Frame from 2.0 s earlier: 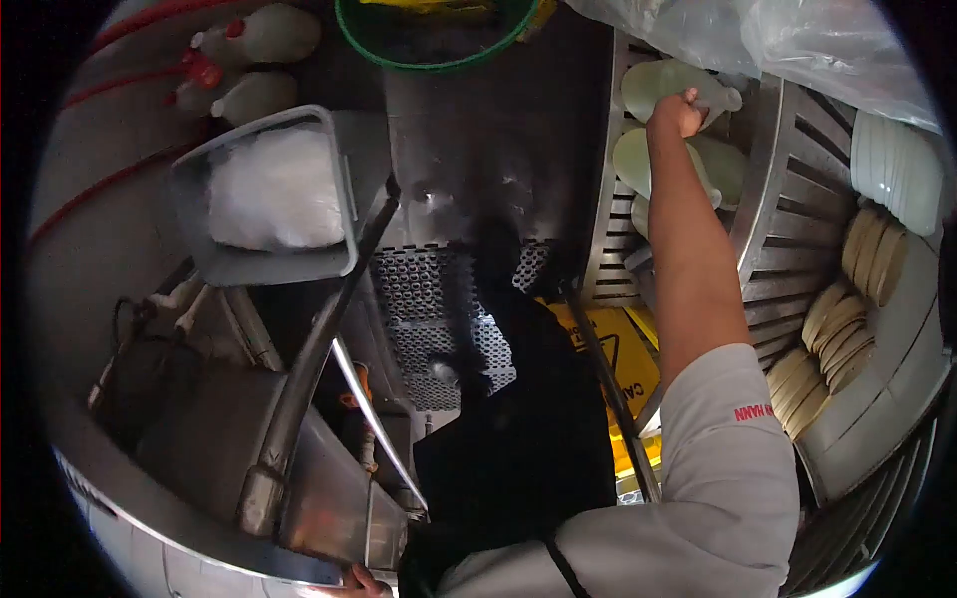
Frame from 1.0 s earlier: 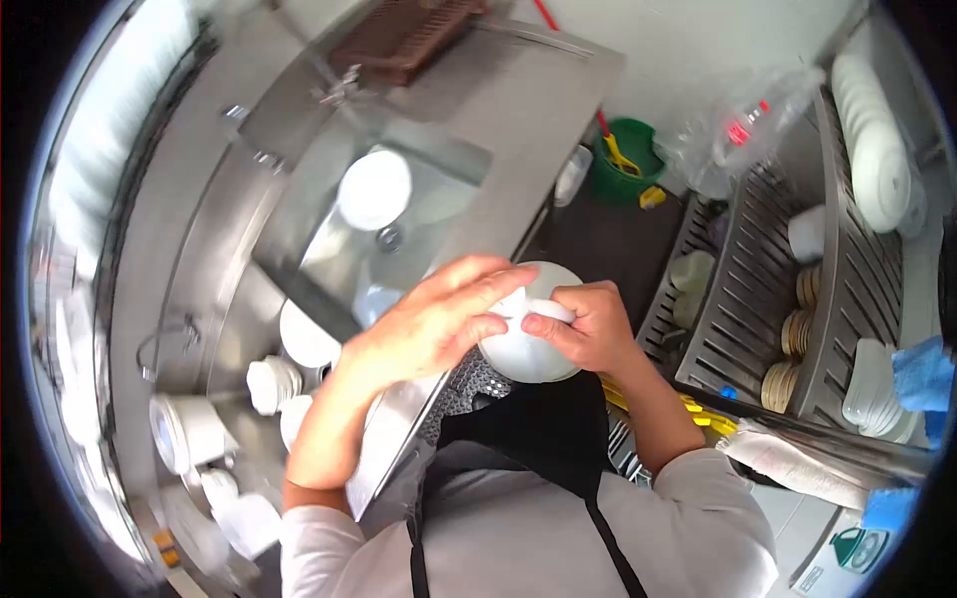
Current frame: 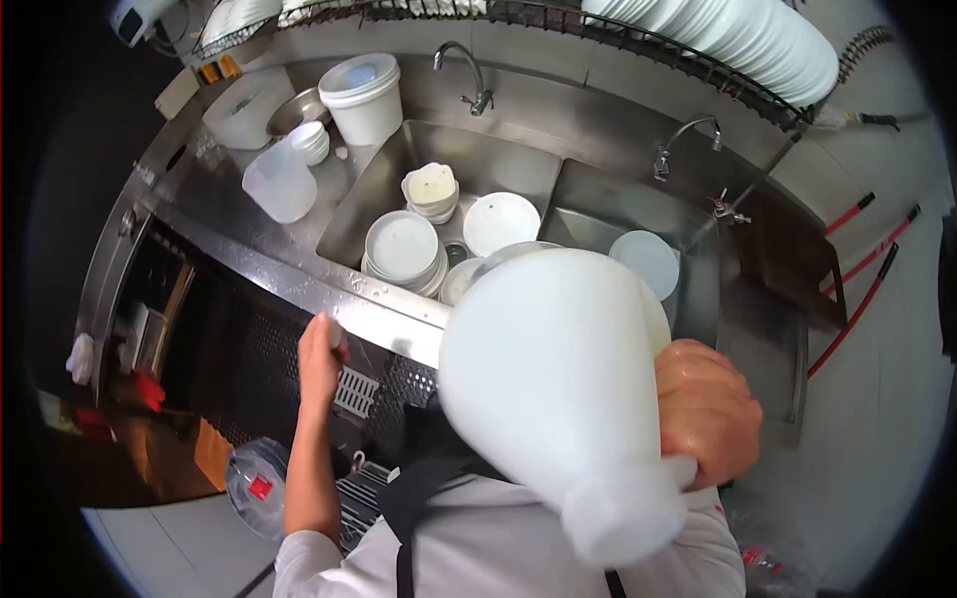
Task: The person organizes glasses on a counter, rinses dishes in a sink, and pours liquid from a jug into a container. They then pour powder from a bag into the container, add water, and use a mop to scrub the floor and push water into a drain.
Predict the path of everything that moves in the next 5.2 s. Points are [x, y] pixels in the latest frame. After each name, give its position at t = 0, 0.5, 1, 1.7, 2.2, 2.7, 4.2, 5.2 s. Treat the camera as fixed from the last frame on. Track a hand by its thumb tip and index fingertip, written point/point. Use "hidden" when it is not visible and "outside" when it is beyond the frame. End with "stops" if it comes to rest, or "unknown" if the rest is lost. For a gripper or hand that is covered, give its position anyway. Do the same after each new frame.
translucent gallon jug of yellowish liquid: [553, 374] [375, 327] [300, 203] [304, 197] [302, 196] [294, 191] [414, 332] [613, 470]
white jug cap: [335, 336] [352, 347] hidden hidden hidden hidden [421, 201] [702, 452]
left hand: [322, 316]/[341, 334] [332, 336]/[360, 333] [293, 227]/[321, 216] [300, 226]/[319, 218] [299, 228]/[320, 218] [289, 218]/[308, 210] [415, 196]/[445, 198] [573, 309]/[586, 298]
right hand: [605, 446]/[643, 434] [380, 331]/[438, 292] [258, 149]/[274, 153] [266, 156]/[286, 154] [262, 155]/[281, 155] [258, 145]/[275, 148] [463, 223]/[478, 263] [669, 468]/[646, 488]

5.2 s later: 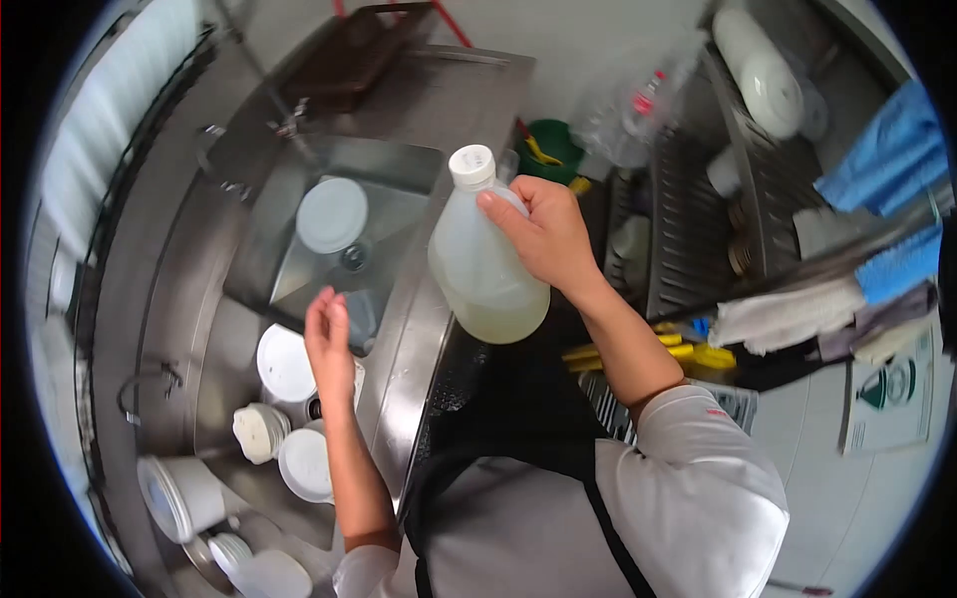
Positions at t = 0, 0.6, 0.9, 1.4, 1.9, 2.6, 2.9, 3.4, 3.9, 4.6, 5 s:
translucent gallon jug of yellowish liquid: [487, 260] [587, 195] [610, 192] [636, 199] hidden hidden hidden hidden hidden hidden hidden
white jug cap: [473, 164] [611, 181] [636, 188] [656, 196] hidden hidden hidden hidden hidden hidden hidden
clear plastic bag of white powder: hidden hidden hidden hidden hidden hidden hidden hidden [354, 569] [355, 562] [388, 597]
left hand: [333, 303]/[329, 288] [483, 227]/[446, 199] [490, 231]/[444, 196] [494, 236]/[442, 202] [506, 248]/[459, 227] [391, 589]/[384, 591] outside outside [365, 572]/[361, 568] [350, 557]/[343, 555] [388, 596]/[390, 593]
right hand: [486, 200]/[512, 222] [601, 188]/[604, 196] [623, 189]/[628, 195] [626, 199]/[636, 209] [505, 277]/[492, 273] [351, 594]/[340, 592] outside outside stops

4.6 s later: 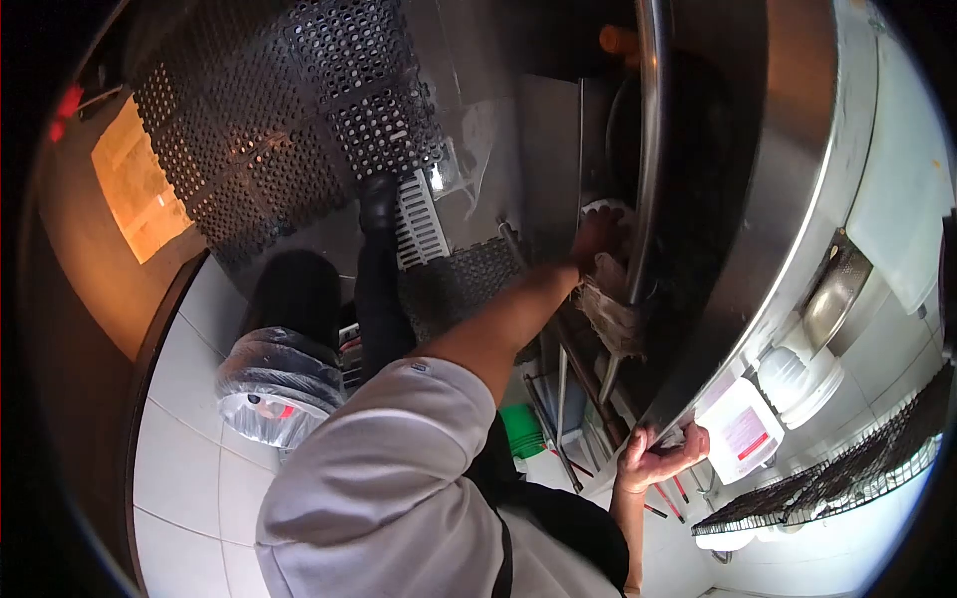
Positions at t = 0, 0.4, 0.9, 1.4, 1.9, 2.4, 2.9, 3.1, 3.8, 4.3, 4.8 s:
clear plastic bag of white powder: [606, 214] [549, 226] [566, 582] [766, 544] [780, 487] [780, 486] [779, 489] [781, 485] [781, 488] [785, 493] [777, 540]
left hand: [619, 252]/[629, 234] [550, 233]/[545, 231] outside [805, 557]/[796, 555] [827, 476]/[820, 471] [823, 482]/[815, 478] [817, 484]/[811, 479] [816, 481]/[812, 476] [818, 475]/[813, 472] [820, 487]/[814, 486] [809, 569]/[811, 560]
right hand: [637, 431]/[694, 425] [634, 429]/[695, 426] [612, 532]/[670, 508] [747, 539]/[772, 512] [759, 503]/[776, 479] [758, 489]/[774, 472] [760, 496]/[777, 478] [761, 488]/[778, 471] [757, 497]/[779, 480] [764, 497]/[782, 476] [746, 531]/[762, 503]

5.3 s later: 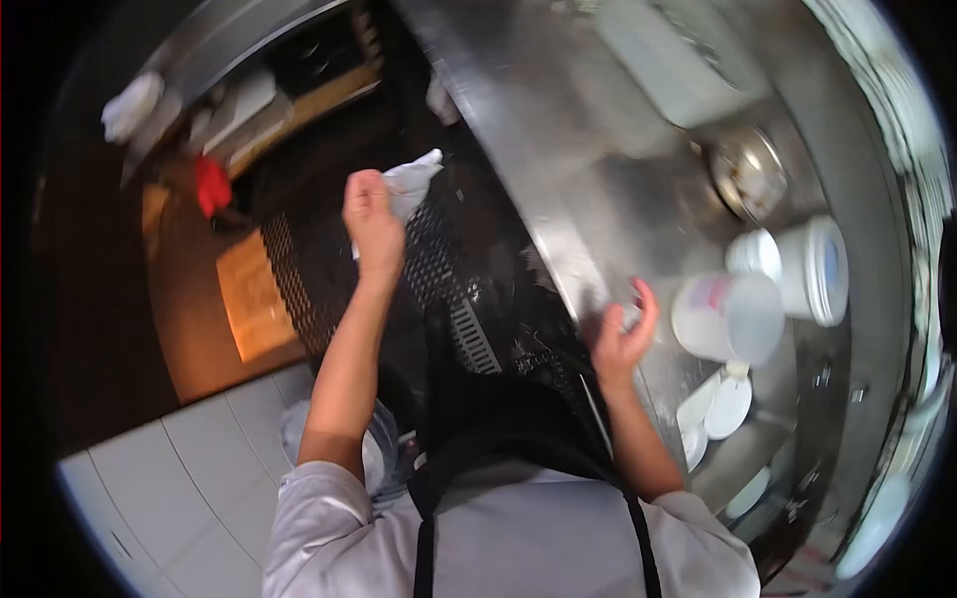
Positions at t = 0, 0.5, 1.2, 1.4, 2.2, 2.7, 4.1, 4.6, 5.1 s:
translucent plastic pitcher: [727, 317] [727, 317] [727, 317] [727, 317] [727, 317] [728, 305] [762, 405] [759, 404] [767, 394]
clear plastic bag of white powder: [407, 188] [452, 237] [539, 252] hidden hidden hidden hidden hidden hidden
chrome gooseneck faucet: [846, 381] [846, 381] [846, 381] [846, 381] [846, 381] [845, 378] [837, 363] [836, 363] [847, 382]
left hand: [373, 173]/[386, 183] [461, 230]/[465, 237] [564, 248]/[568, 247] [565, 260]/[569, 258] [409, 200]/[396, 191] [724, 326]/[704, 328] [758, 422]/[755, 408] [754, 421]/[751, 409] [766, 422]/[758, 409]
right hand: [611, 306]/[637, 281] [570, 292]/[617, 272] [565, 295]/[611, 271] [565, 294]/[608, 270] [781, 388]/[797, 395] [826, 374]/[826, 375] [811, 387]/[807, 385] [811, 386]/[807, 385] [825, 383]/[830, 384]

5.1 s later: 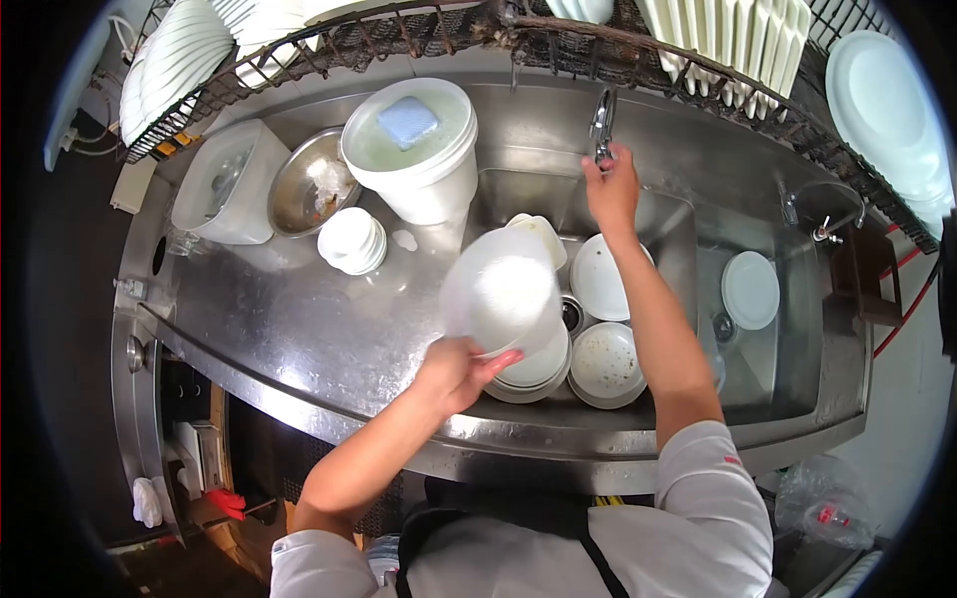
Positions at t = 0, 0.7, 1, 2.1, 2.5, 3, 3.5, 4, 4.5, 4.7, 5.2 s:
translucent plastic pitcher: [502, 295] [318, 339] stops
red-handled scrub broom with yellow head: [906, 314] [906, 314] [906, 314] [906, 314] [906, 314] [906, 314] [906, 314] [906, 314] [909, 409] [909, 436] [901, 460]
left hand: [482, 347]/[490, 330] [392, 366]/[402, 362] [538, 299]/[538, 290] [547, 381]/[542, 325] [519, 381]/[495, 343] unknown
right hand: [586, 165]/[602, 154] [565, 218]/[572, 211] [554, 253]/[551, 251] [647, 419]/[686, 388] [726, 526]/[740, 538] [762, 499]/[771, 503] [774, 518]/[773, 523] [887, 406]/[885, 403] [900, 393]/[894, 397] [887, 435]/[883, 439] [879, 457]/[876, 460]

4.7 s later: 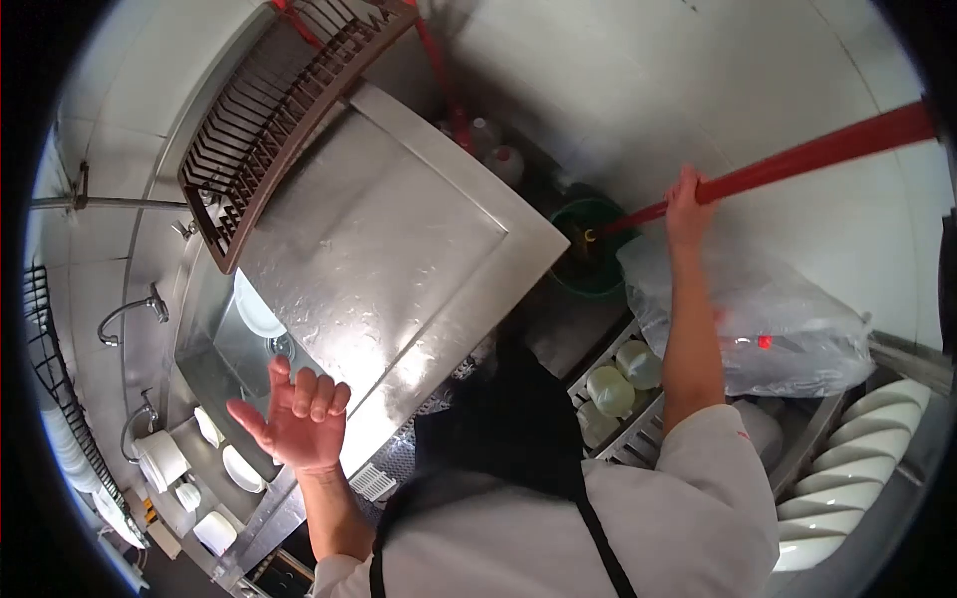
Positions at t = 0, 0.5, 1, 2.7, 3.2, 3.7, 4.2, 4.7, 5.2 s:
red-handled scrub broom with yellow head: [715, 190] [743, 251] [795, 344] hidden [273, 596] [265, 597] [271, 543] [253, 562] outside
left hand: [229, 407]/[284, 361] [263, 416]/[326, 384] [236, 473]/[268, 452] unknown
right hand: [694, 160]/[688, 178] [711, 226]/[706, 239] [873, 289]/[857, 307] unknown

